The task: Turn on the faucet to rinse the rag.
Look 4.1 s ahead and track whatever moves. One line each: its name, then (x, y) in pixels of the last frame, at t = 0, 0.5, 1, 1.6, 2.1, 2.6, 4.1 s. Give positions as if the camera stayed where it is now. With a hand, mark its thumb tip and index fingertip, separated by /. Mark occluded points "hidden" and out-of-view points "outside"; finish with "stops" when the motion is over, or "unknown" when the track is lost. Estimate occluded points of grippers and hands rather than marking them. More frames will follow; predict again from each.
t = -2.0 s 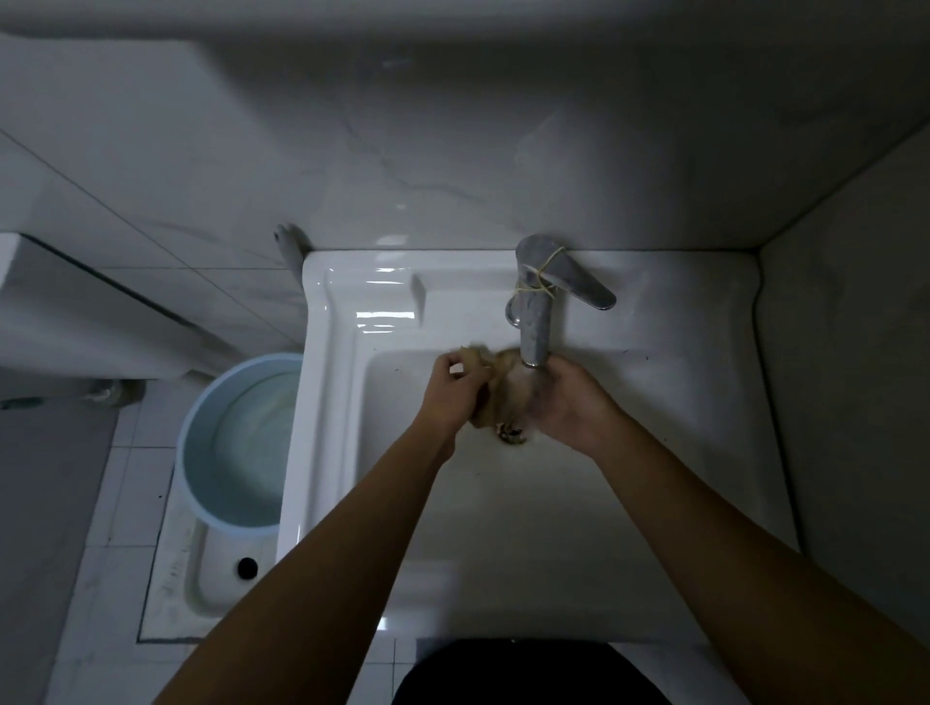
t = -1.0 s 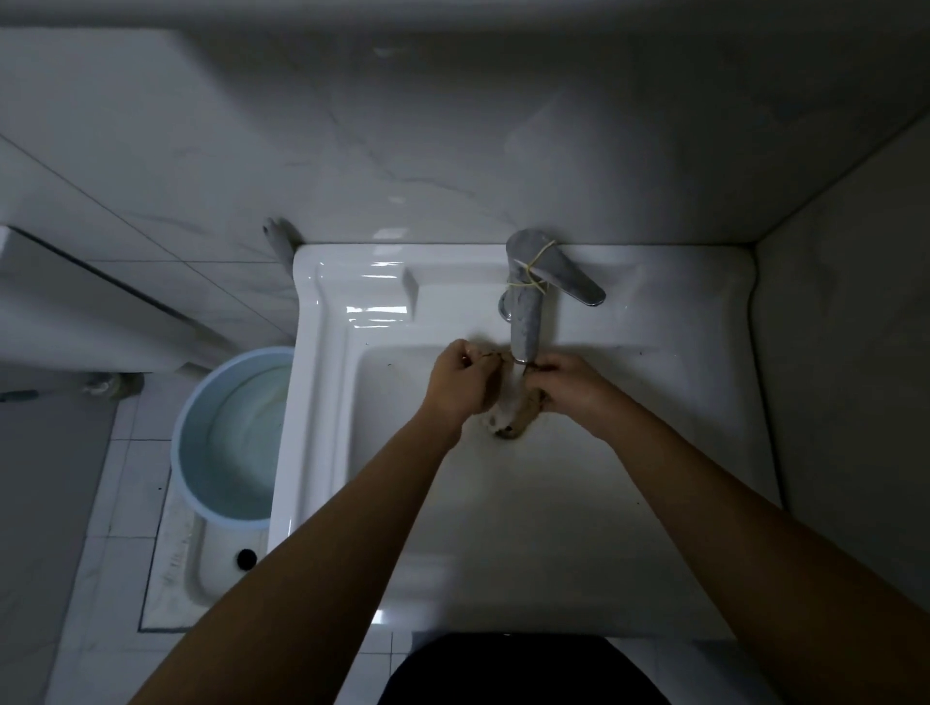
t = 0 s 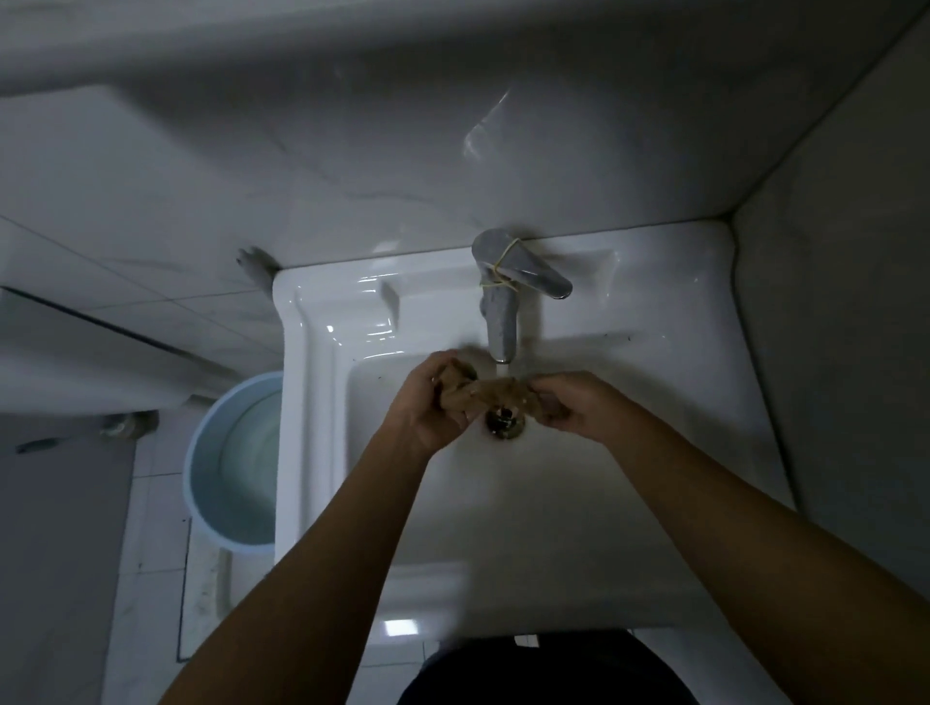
tan cloth rag: (494, 395) (496, 402) (503, 413) (505, 390) (498, 398) stops
left hand: (462, 357)/(464, 367) (450, 393)/(475, 394) (488, 375)/(487, 380) (469, 364)/(458, 374) (461, 348)/(480, 382) (464, 384)/(469, 368) (466, 383)/(464, 376)
right hand: (526, 387)/(524, 390) (514, 372)/(512, 372) (505, 392)/(495, 404) (518, 388)/(532, 385) (510, 375)/(496, 375) (526, 367)/(526, 383) (531, 363)/(524, 355)

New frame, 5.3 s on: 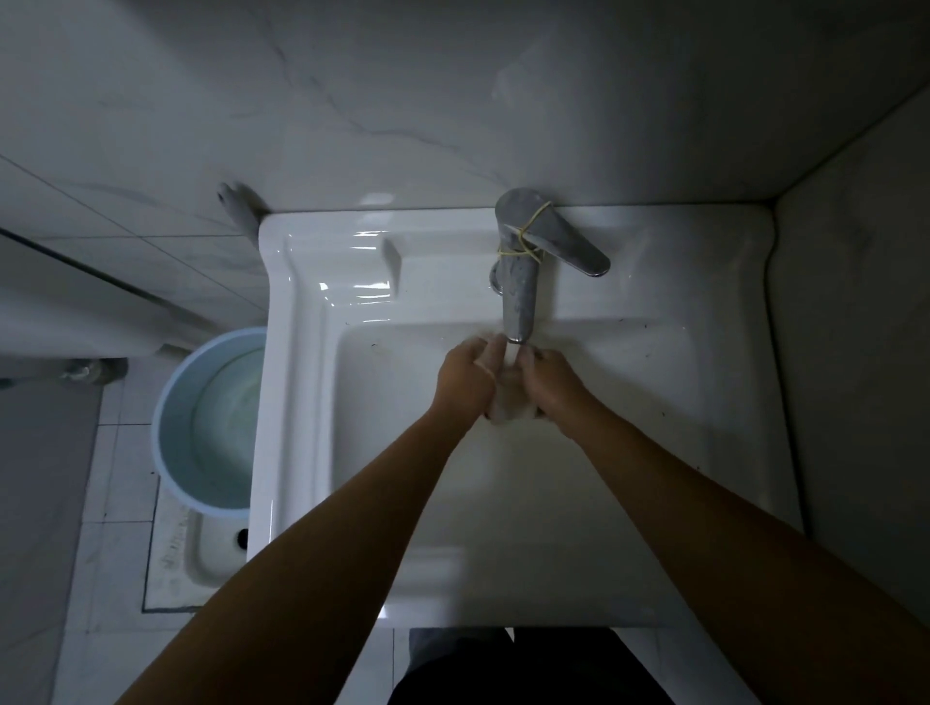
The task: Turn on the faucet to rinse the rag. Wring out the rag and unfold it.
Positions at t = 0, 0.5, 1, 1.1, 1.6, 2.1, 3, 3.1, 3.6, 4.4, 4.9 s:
tan cloth rag: (510, 390) (504, 385) (493, 386) (490, 390) (447, 432) (519, 465) (460, 494) (444, 485) (453, 473) (472, 449) (458, 449)
left hand: (496, 339)/(504, 363) (497, 341)/(496, 369) (493, 367)/(495, 359) (484, 365)/(491, 355) (445, 392)/(436, 417) (526, 419)/(515, 425) (458, 508)/(449, 457) (446, 497)/(436, 459) (439, 465)/(451, 437) (434, 450)/(438, 399) (445, 456)/(428, 449)
right hand: (521, 339)/(507, 363) (516, 356)/(523, 378) (552, 335)/(548, 315) (568, 296)/(566, 295) (599, 282)/(573, 323) (507, 420)/(461, 444) (460, 552)/(469, 543) (453, 542)/(464, 528) (446, 532)/(471, 524) (439, 475)/(448, 483) (448, 469)/(471, 450)

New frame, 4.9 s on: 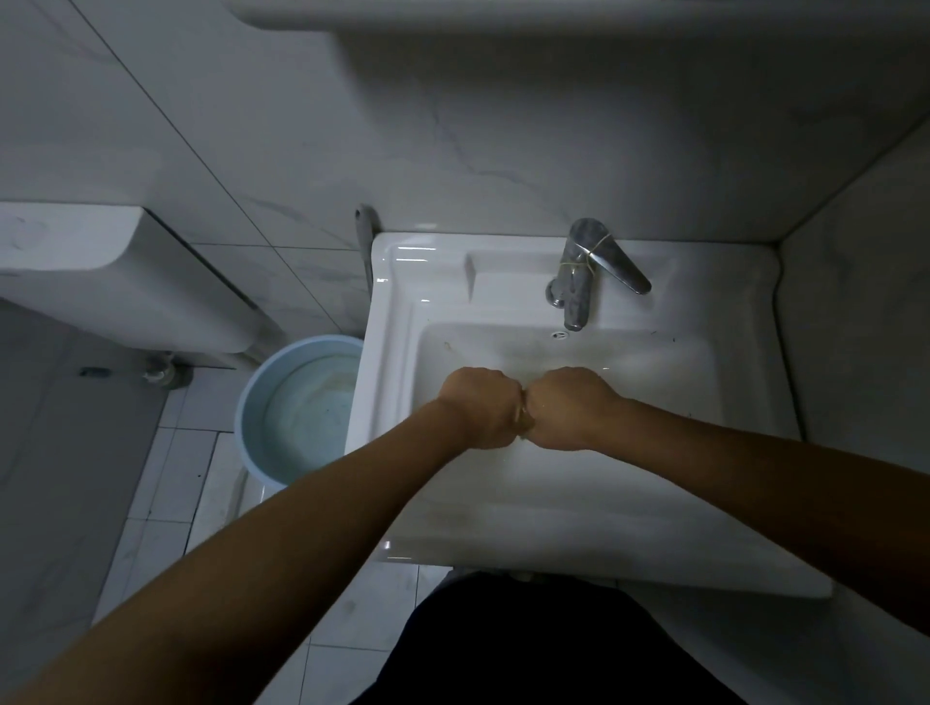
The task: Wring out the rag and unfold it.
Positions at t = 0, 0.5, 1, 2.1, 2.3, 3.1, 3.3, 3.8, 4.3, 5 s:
tan cloth rag: (523, 411) (507, 429) (504, 416) (507, 409) (519, 407) (530, 395) (531, 391) (552, 375) (539, 330) (509, 392)
left hand: (513, 415)/(497, 413) (506, 459)/(490, 453) (501, 431)/(482, 414) (502, 419)/(497, 390) (501, 386)/(490, 375) (501, 405)/(489, 391) (487, 360)/(476, 361) (505, 328)/(475, 343) (439, 274)/(418, 308) (447, 321)/(423, 354)
right hand: (516, 423)/(532, 415) (518, 426)/(526, 426) (497, 446)/(519, 415) (506, 410)/(508, 404) (523, 391)/(505, 369) (580, 362)/(577, 365) (593, 380)/(580, 374) (606, 374)/(614, 368) (656, 317)/(656, 312) (643, 377)/(631, 372)

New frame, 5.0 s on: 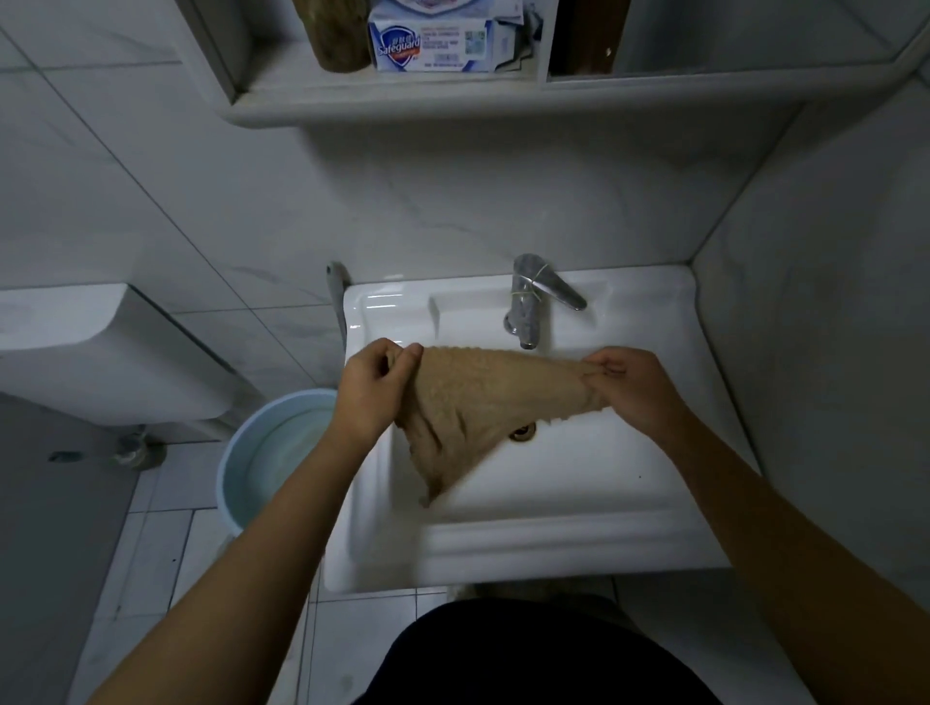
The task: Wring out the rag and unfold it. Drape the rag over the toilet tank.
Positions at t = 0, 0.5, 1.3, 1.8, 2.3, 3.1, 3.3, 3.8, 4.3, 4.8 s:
tan cloth rag: (477, 403) (495, 452) (514, 452) (470, 490) outside outside outside outside outside outside
left hand: (416, 345)/(398, 377) (437, 383)/(424, 399) (511, 422)/(492, 405) (447, 483)/(455, 479) outside outside outside outside outside outside
right hand: (589, 376)/(579, 373) (579, 401)/(574, 425) (508, 399)/(494, 402) (484, 514)/(464, 483) outside outside outside outside outside outside

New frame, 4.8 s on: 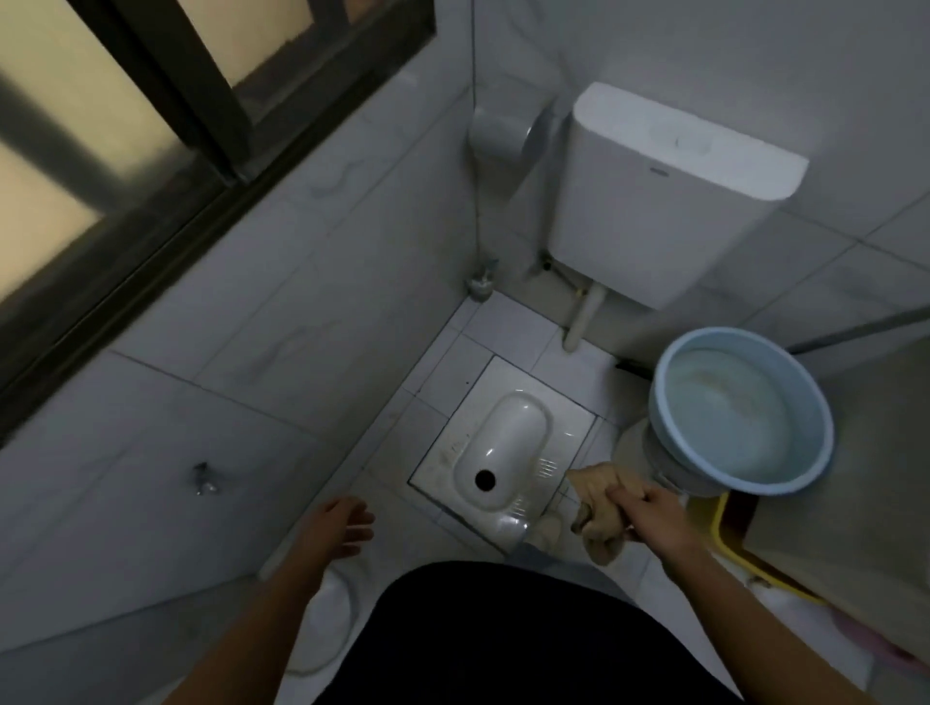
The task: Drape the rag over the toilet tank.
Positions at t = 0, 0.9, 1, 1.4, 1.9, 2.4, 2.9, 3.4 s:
tan cloth rag: (603, 507) (589, 365) (587, 358) (599, 260) (668, 169) (653, 157) outside (705, 116)
left hand: (354, 504)/(366, 513) (453, 268)/(456, 276) (473, 258)/(475, 266) (583, 225)/(580, 259) (670, 164)/(681, 144) (647, 127)/(650, 115) outside (675, 90)/(676, 81)
right hand: (610, 489)/(611, 498) (604, 352)/(601, 360) (606, 346)/(602, 352) (609, 261)/(608, 266) (709, 160)/(708, 177) (718, 156)/(729, 162) outside (752, 105)/(767, 99)

